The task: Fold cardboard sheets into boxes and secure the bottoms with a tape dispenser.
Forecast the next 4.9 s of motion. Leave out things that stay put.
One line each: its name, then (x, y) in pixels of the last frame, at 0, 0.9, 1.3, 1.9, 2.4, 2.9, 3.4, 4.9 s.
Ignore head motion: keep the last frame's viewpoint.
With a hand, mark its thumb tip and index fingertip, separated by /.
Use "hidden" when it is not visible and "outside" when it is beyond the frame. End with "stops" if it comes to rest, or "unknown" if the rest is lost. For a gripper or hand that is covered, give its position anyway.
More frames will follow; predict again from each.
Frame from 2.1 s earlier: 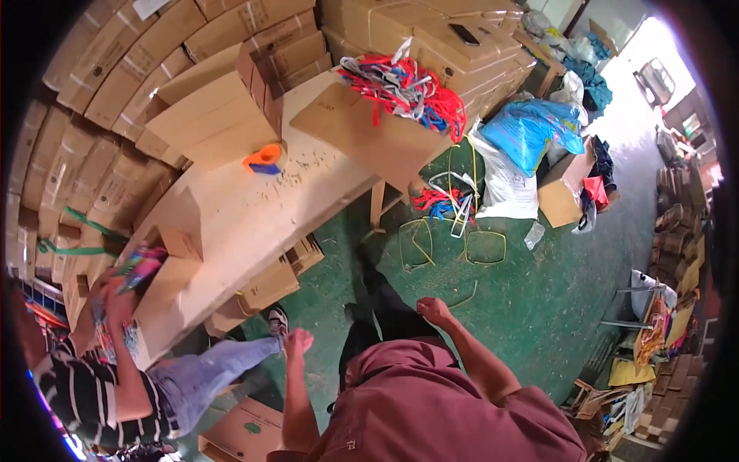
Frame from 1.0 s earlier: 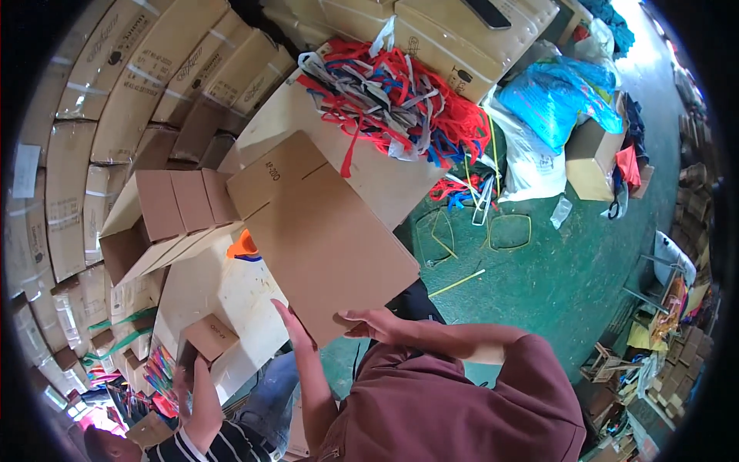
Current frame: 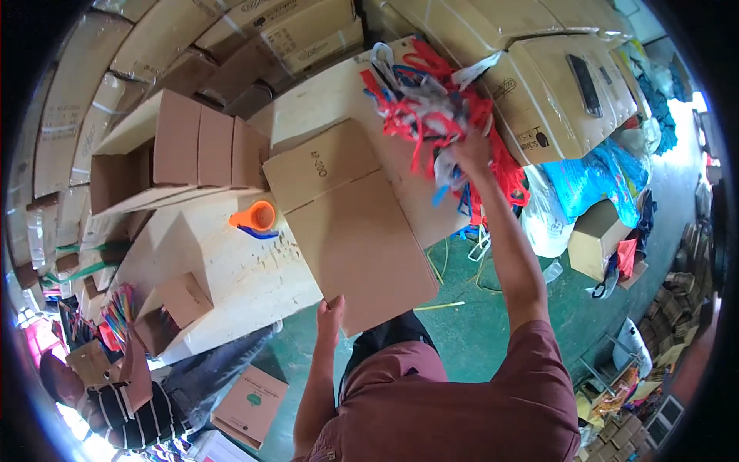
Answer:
flat cardboard sheet marked AP-200: (350, 225) (352, 220) (357, 210) (352, 220) (352, 220) (352, 220) hidden hidden
bundle of red, grey and blue straps: (439, 121) (443, 133) (446, 130) (439, 145) (439, 145) (439, 145) hidden hidden
left hand: (340, 295)/(339, 295) (340, 286)/(338, 284) (342, 282)/(338, 278) (348, 370)/(349, 367) (402, 412)/(402, 408) (399, 421)/(399, 417) (369, 444)/(368, 441) outside
right hand: (453, 139)/(461, 130) (463, 180)/(488, 158) (440, 187)/(448, 189) (308, 384)/(297, 370) (322, 448)/(312, 437) outside outside outside

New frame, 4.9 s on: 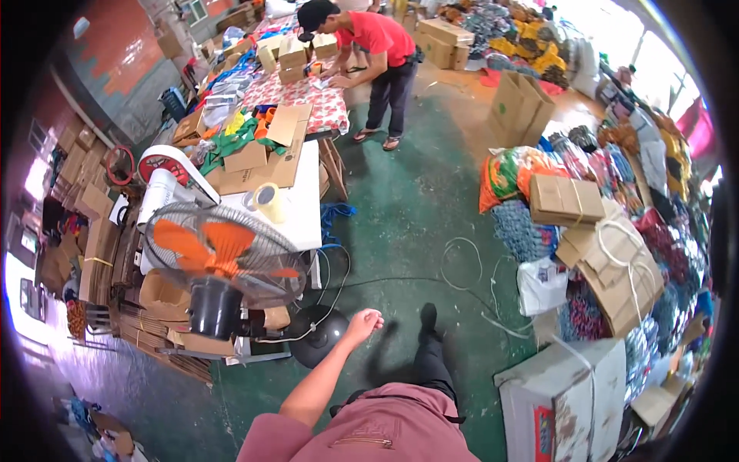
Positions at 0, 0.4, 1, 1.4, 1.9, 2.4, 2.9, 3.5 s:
left hand: (377, 314)/(380, 315) (371, 307)/(374, 311) (363, 209)/(368, 210) (368, 205)/(370, 206) (334, 142)/(334, 143) (293, 129)/(286, 128) (295, 135)/(284, 132) (366, 120)/(365, 121)
right hand: (458, 387)/(461, 388) (507, 234)/(504, 242) (463, 194)/(463, 201) (434, 145)/(435, 150) (414, 123)/(416, 126) (410, 117)/(412, 121) (399, 116)/(399, 120) (445, 135)/(447, 141)

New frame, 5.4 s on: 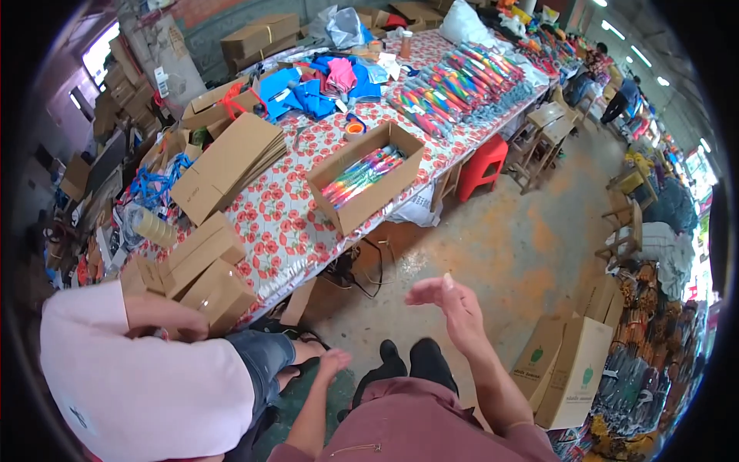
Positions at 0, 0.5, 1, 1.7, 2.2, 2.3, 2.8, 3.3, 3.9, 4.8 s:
open cardboard box of rainbow umbrellas: (366, 177) (366, 177) (385, 172) (357, 113) stops
small dark snips: hidden hidden hidden hidden hidden hidden hidden (315, 121) (322, 91) (381, 358)
left hand: (347, 354)/(352, 351) (333, 288)/(334, 286) (332, 223)/(344, 227) (333, 212)/(334, 212) (286, 202)/(285, 206) (293, 202)/(292, 205) (294, 197)/(292, 198) (294, 198)/(293, 199) (333, 220)/(333, 223) (389, 407)/(393, 391)
right hand: (461, 278)/(426, 290) (412, 73)/(374, 96) (438, 172)/(450, 168) (388, 123)/(389, 117) (284, 113)/(284, 120) (297, 97)/(297, 104) (306, 99)/(315, 100) (311, 125)/(319, 124) (322, 86)/(321, 93) (390, 355)/(388, 346)

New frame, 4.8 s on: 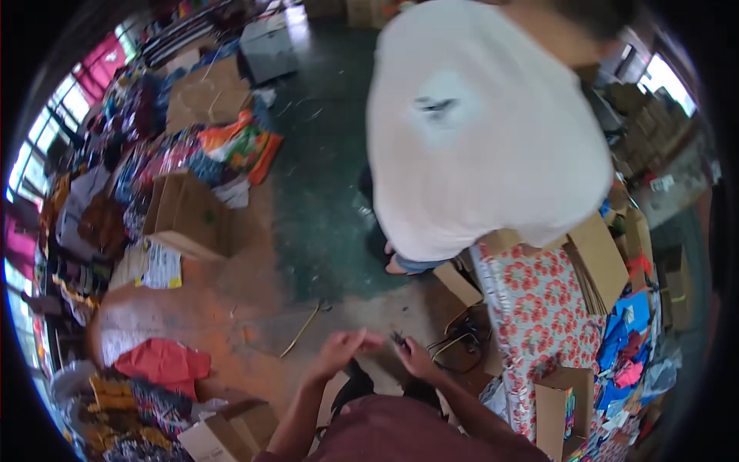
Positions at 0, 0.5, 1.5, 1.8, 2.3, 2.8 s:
small dark snips: (398, 340) (360, 229) (318, 104) (340, 83) (345, 43) (359, 29)
left hand: (365, 335)/(376, 344) (138, 164)/(152, 152) (245, 17)/(248, 6) outside outside outside
right hand: (399, 348)/(405, 349) (327, 253)/(325, 266) (320, 101)/(318, 110) (341, 81)/(338, 87) (346, 42)/(344, 46) (362, 27)/(359, 31)

